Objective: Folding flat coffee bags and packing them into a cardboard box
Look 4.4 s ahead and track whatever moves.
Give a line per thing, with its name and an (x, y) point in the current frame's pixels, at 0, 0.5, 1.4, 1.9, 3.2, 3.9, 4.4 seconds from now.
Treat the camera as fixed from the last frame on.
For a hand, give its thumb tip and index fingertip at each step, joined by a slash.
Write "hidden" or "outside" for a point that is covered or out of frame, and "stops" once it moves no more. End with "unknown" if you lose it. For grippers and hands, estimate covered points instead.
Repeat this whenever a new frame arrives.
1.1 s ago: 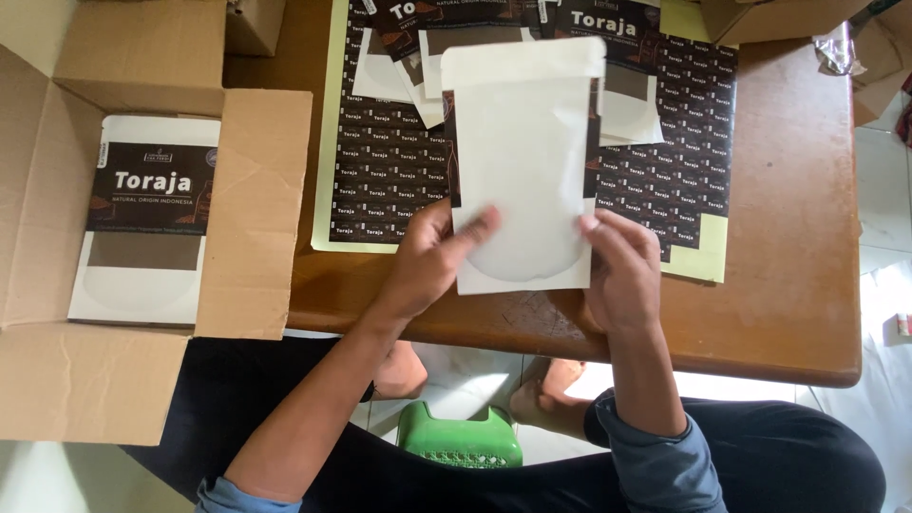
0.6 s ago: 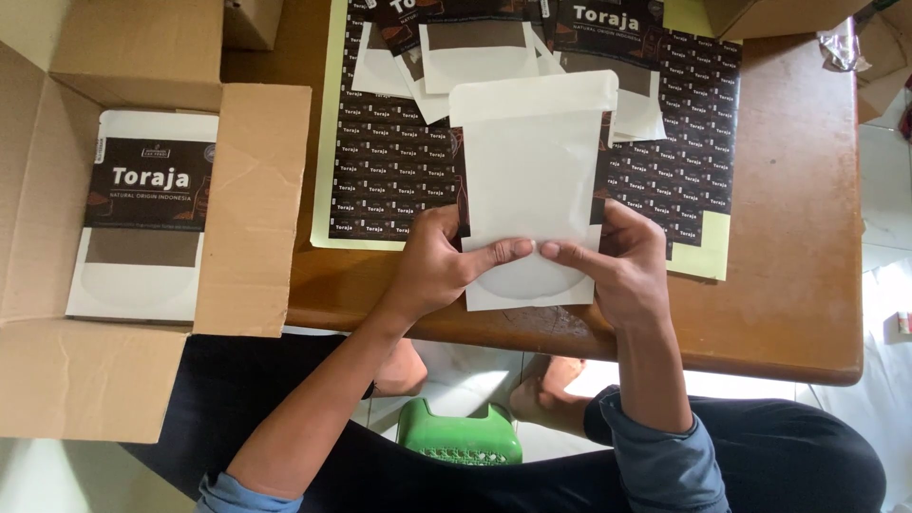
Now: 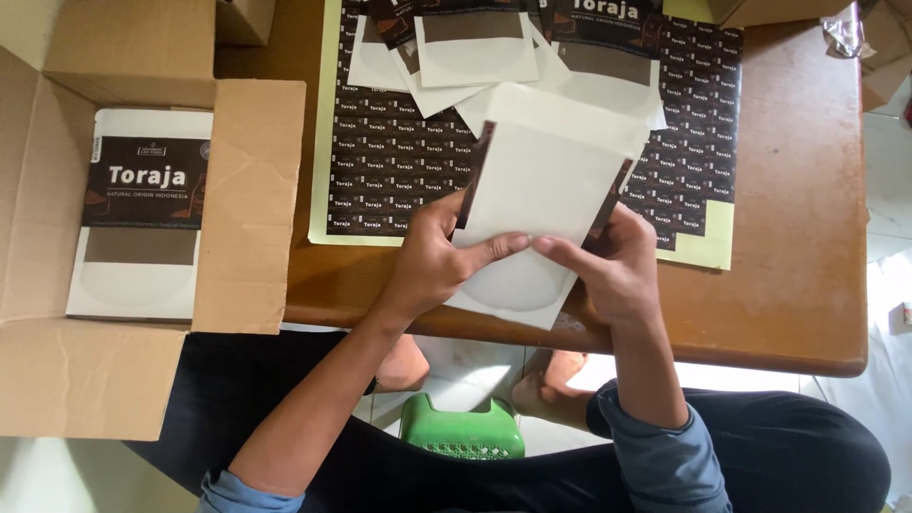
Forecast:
white coffee pouch with dark label: (540, 204) (536, 204) (531, 230) (528, 250) (533, 264) (558, 243) (567, 235)
left hand: (534, 239)/(515, 236) (513, 208)/(501, 244) (505, 209)/(472, 254) (532, 214)/(490, 247) (474, 184)/(479, 208) (496, 202)/(499, 221) (499, 207)/(495, 229)
right hand: (531, 241)/(555, 221) (572, 210)/(569, 232) (578, 212)/(582, 225) (540, 206)/(555, 219) (560, 202)/(565, 233) (601, 183)/(594, 209) (618, 188)/(623, 228)

